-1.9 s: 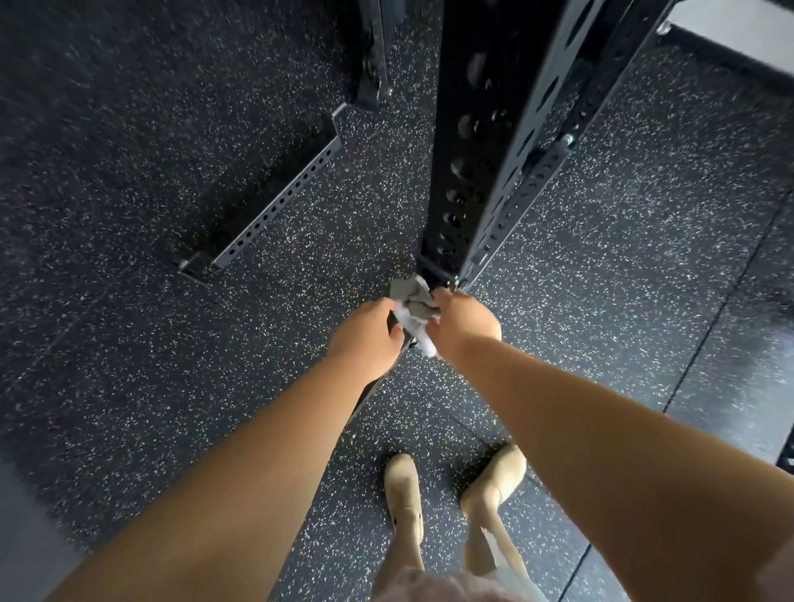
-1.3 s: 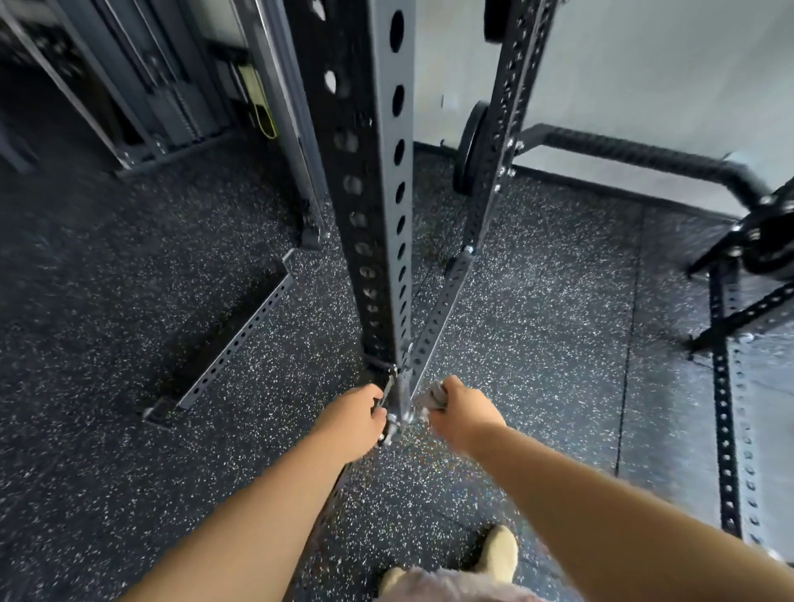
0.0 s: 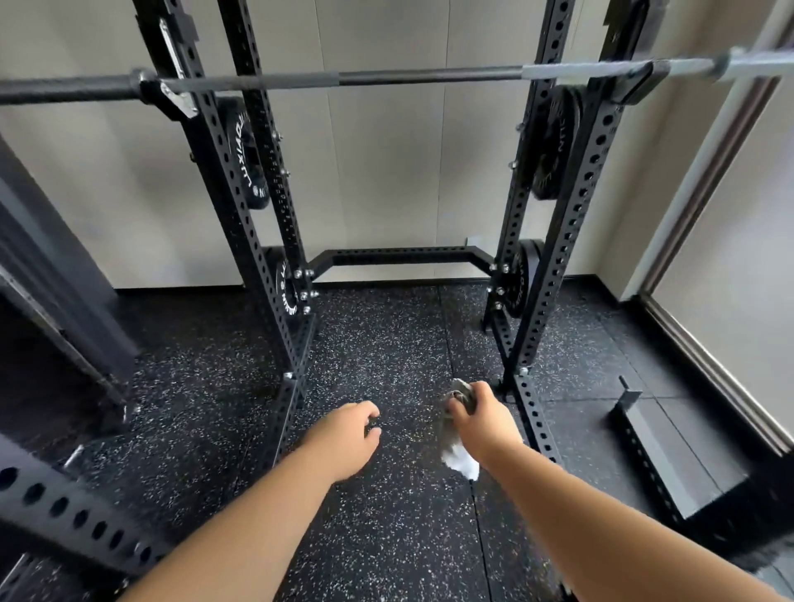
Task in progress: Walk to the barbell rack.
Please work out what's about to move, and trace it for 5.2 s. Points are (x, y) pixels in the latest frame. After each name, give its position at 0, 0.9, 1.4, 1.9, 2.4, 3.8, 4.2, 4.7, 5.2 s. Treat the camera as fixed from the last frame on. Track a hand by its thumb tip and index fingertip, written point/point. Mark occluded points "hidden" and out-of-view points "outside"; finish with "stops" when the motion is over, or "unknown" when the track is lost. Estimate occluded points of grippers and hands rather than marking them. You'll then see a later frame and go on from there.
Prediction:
gray cloth towel: (458, 434) (489, 317) (508, 287) (569, 290) (611, 291) (629, 248) (664, 228) (688, 196) (724, 147)
left hand: (377, 422)/(378, 410) (428, 303)/(429, 299) (463, 265)/(464, 262) (520, 259)/(520, 257) (558, 264)/(556, 265) (590, 233)/(589, 235) (617, 217)/(613, 219) (655, 182)/(650, 183) (706, 131)/(702, 130)
right hand: (452, 397)/(462, 400) (491, 296)/(501, 295) (513, 267)/(522, 267) (572, 276)/(576, 276) (615, 280)/(618, 282) (628, 231)/(631, 235) (655, 210)/(656, 214) (681, 175)/(682, 179) (722, 122)/(722, 123)

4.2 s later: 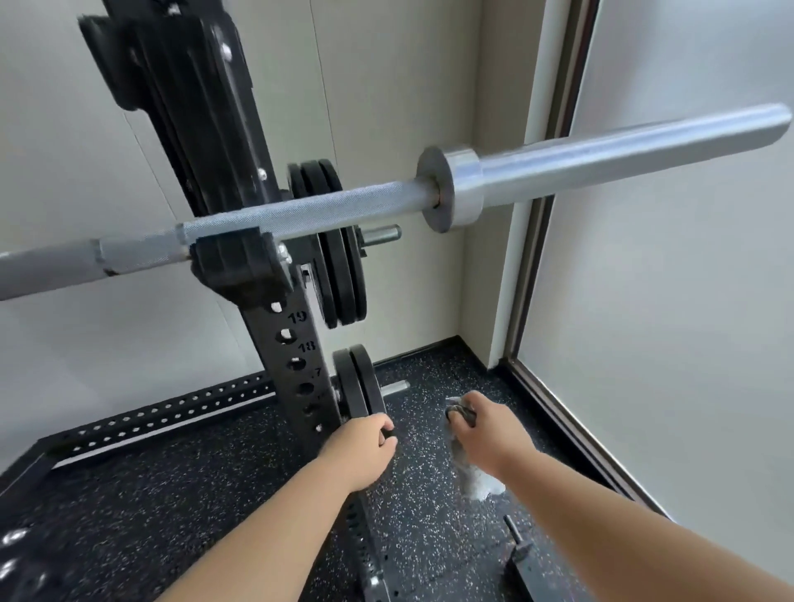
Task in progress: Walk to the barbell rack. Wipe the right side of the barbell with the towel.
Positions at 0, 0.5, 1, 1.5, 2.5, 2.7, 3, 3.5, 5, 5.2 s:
gray cloth towel: (471, 457) (492, 393) (516, 340) (627, 278) (593, 119) (626, 120) (566, 125) (636, 146) (641, 124) (680, 121)
left hand: (394, 433)/(393, 425) (434, 368)/(430, 360) (479, 299)/(474, 289) (587, 209)/(589, 198) (473, 123)/(460, 149) (466, 129)/(460, 152) (468, 130)/(458, 146) (466, 142)/(454, 145) (612, 142)/(542, 158) (597, 162)/(525, 167)
right hand: (452, 409)/(457, 413) (474, 344)/(478, 349) (503, 278)/(503, 280) (621, 187)/(632, 196) (524, 171)/(528, 141) (566, 156)/(554, 134) (496, 178)/(487, 151) (526, 158)/(518, 154) (596, 152)/(593, 135) (674, 116)/(660, 128)

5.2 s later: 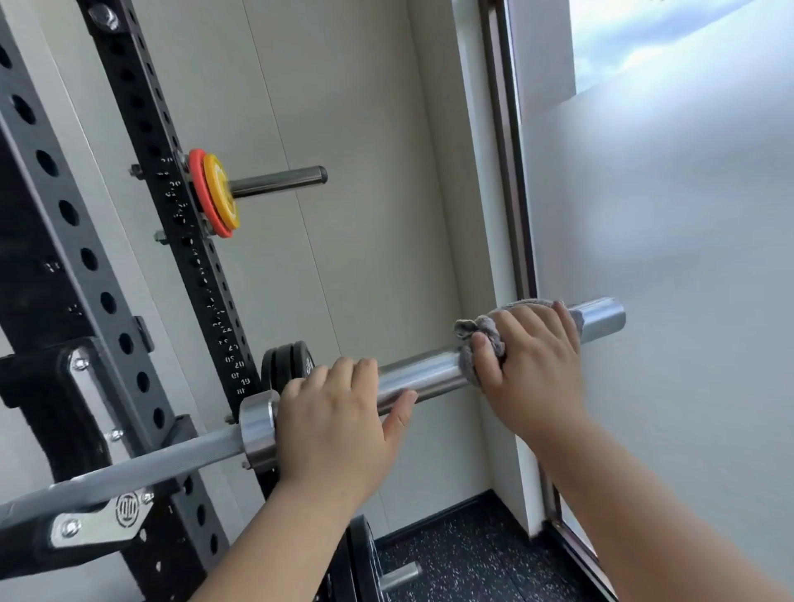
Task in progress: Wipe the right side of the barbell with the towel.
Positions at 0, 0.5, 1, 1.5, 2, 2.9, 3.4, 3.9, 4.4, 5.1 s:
gray cloth towel: (496, 333) (494, 343) (537, 325) (565, 318) (571, 326) (568, 325) (559, 328) (579, 302) (565, 310) (566, 310)
left hand: (405, 388)/(364, 387) (395, 383)/(376, 376) (415, 347)/(379, 386) (450, 337)/(412, 370) (442, 322)/(420, 366) (482, 328)/(439, 370) (484, 321)/(442, 356) (510, 342)/(460, 354) (511, 346)/(460, 356) (511, 341)/(458, 349)
right hand: (483, 333)/(489, 337) (479, 355)/(481, 335) (523, 326)/(525, 323) (550, 320)/(547, 309) (522, 352)/(522, 321) (563, 323)/(566, 299) (538, 342)/(547, 307) (578, 294)/(576, 304) (563, 304)/(561, 302) (575, 307)/(570, 304)

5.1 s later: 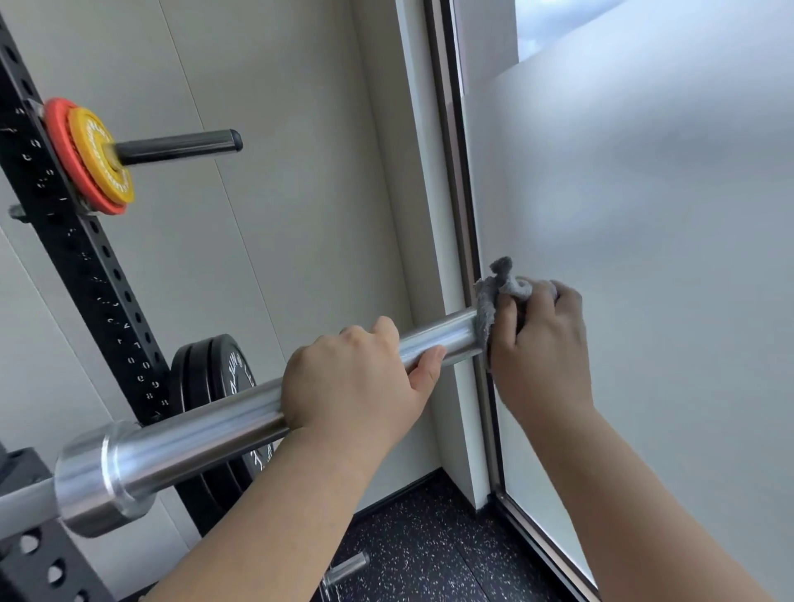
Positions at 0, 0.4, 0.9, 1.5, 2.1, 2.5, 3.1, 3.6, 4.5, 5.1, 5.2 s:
gray cloth towel: (501, 300) (460, 322) (400, 355) (401, 368) (477, 350) (432, 364) (424, 355) (391, 381) (336, 404) (198, 467) (157, 485)
left hand: (437, 342)/(377, 352) (409, 323)/(383, 347) (356, 352)/(319, 378) (340, 331)/(309, 386) (336, 314)/(291, 369) (352, 379)/(313, 395) (347, 342)/(314, 375) (344, 348)/(307, 381) (130, 444)/(136, 420) (64, 479)/(87, 418) (74, 486)/(91, 424)
right hand: (510, 298)/(506, 293) (461, 309)/(473, 320) (385, 365)/(392, 335) (417, 342)/(417, 326) (493, 292)/(497, 293) (418, 358)/(420, 326) (425, 346)/(435, 321) (399, 344)/(399, 333) (347, 349)/(359, 370) (203, 396)/(225, 413) (141, 443)/(158, 427)

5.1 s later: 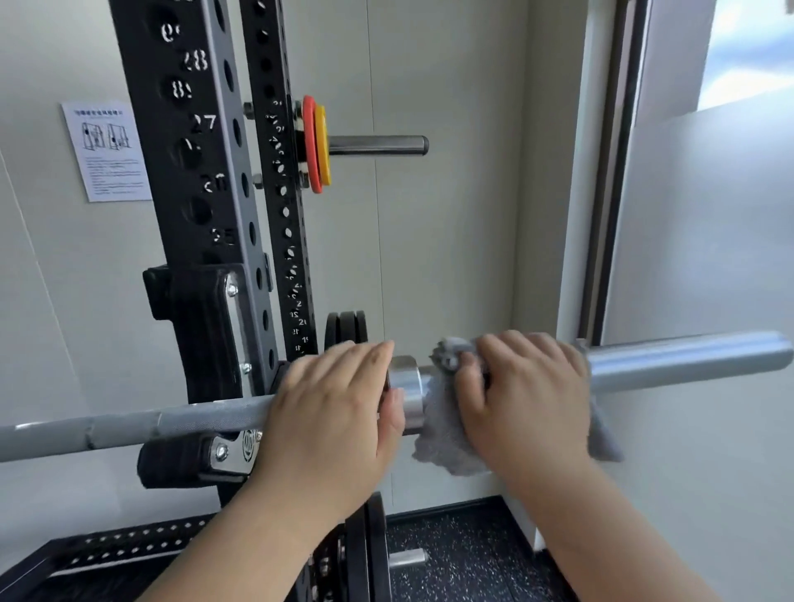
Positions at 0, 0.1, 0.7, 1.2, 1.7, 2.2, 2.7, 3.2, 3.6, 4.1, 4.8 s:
gray cloth towel: (459, 407) (435, 411) (441, 418) (456, 421) (445, 412) (415, 394) (391, 411) (391, 408) (423, 456) (416, 454) (424, 478)
left hand: (386, 385)/(379, 347) (389, 393)/(381, 352) (385, 431)/(384, 390) (396, 412)/(402, 370) (402, 424)/(398, 354) (383, 444)/(378, 377) (375, 465)/(374, 425) (380, 471)/(382, 423) (380, 464)/(383, 402) (390, 443)/(391, 406) (389, 453)/(379, 428)
right hand: (477, 352)/(478, 370) (435, 375)/(429, 367) (435, 360)/(430, 368) (473, 372)/(469, 369) (459, 367)/(452, 366) (408, 414)/(406, 371) (402, 396)/(398, 355) (400, 376)/(388, 352) (410, 341)/(412, 379) (400, 350)/(399, 357) (401, 337)/(417, 369)

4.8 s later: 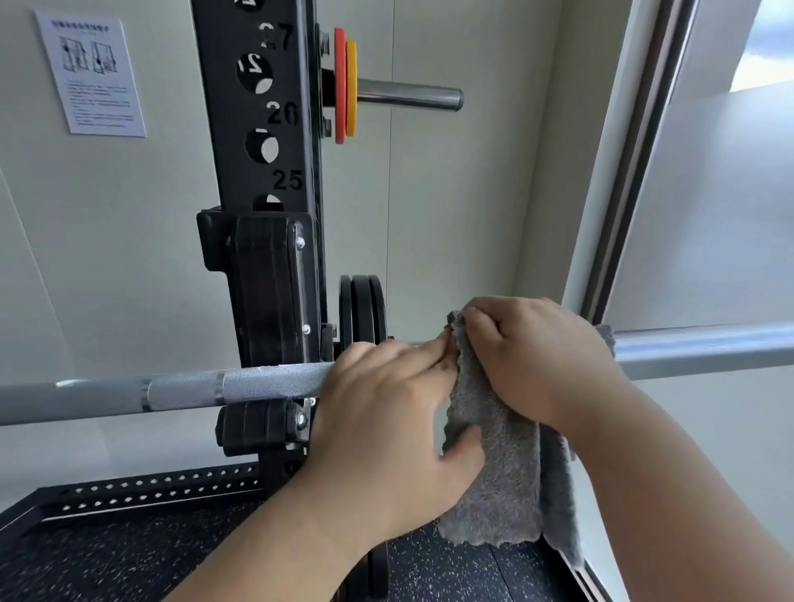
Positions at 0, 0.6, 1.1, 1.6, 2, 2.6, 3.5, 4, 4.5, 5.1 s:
gray cloth towel: (502, 453) (510, 446) (501, 455) (497, 380) (399, 427) (368, 450) (320, 445) (260, 473) (250, 505) (175, 387)
left hand: (480, 429)/(456, 401) (484, 438)/(458, 390) (483, 460)/(452, 394) (199, 338)/(209, 391) (164, 377)/(169, 352) (190, 384)/(162, 397) (164, 349)/(99, 405) (145, 348)/(105, 388) (140, 392)/(187, 345) (163, 392)/(195, 350)
right hand: (478, 306)/(491, 341) (475, 305)/(490, 345) (441, 304)/(460, 341) (338, 351)/(343, 350) (329, 327)/(395, 383) (336, 363)/(362, 365) (265, 347)/(343, 380) (148, 362)/(193, 373) (177, 384)/(183, 408) (151, 393)/(206, 383)

